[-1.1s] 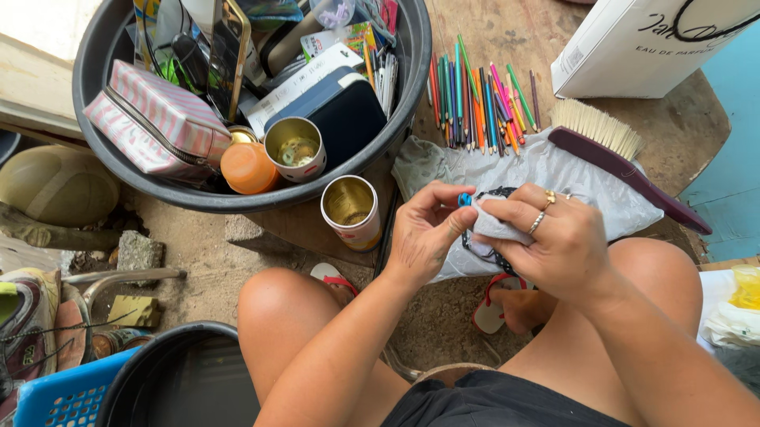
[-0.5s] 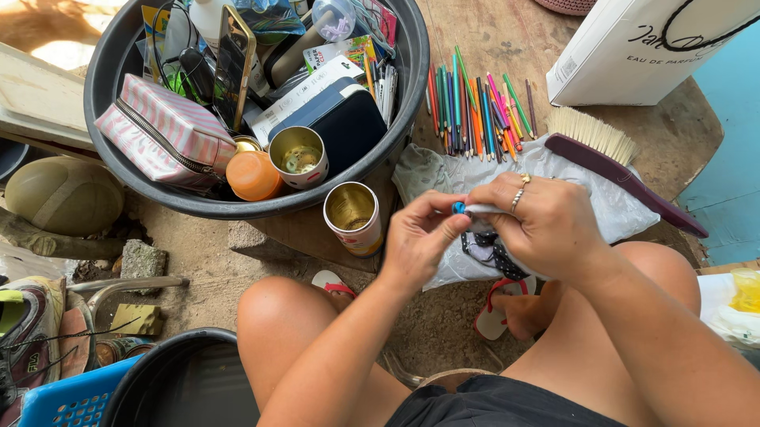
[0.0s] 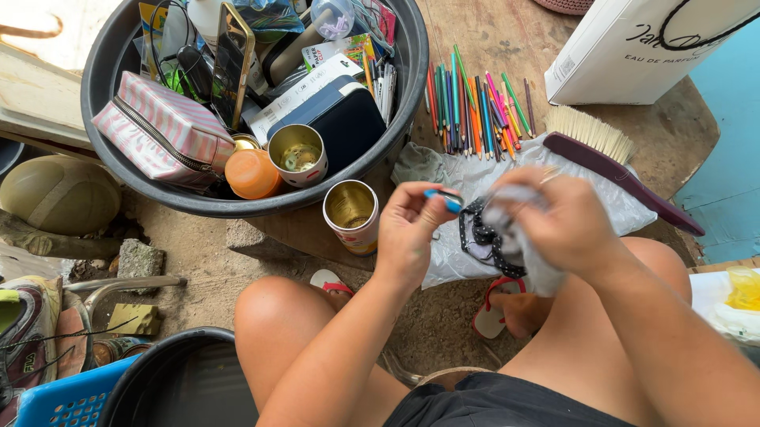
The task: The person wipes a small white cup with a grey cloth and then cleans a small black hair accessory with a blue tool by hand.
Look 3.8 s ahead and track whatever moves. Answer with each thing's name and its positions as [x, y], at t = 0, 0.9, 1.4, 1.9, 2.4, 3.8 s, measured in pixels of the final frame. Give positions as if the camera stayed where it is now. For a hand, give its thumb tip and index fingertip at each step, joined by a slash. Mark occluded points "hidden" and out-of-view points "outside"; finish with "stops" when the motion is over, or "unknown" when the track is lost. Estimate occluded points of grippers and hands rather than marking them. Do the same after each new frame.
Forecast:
small blue pencil sharpener: [445, 200] [430, 196] [273, 173] [329, 160] [440, 162] [476, 194]
grey cloth: [520, 237] [489, 228] [370, 110] stops
left hand: [439, 198]/[439, 190] [439, 204]/[435, 178] [255, 178]/[248, 140] [328, 162]/[316, 137] [438, 170]/[431, 138] [475, 192]/[478, 180]
right hand: [500, 213]/[488, 207] [482, 207]/[464, 192] [353, 77]/[358, 21] [418, 186]/[430, 170] [597, 174]/[616, 170] [463, 105]/[463, 104]

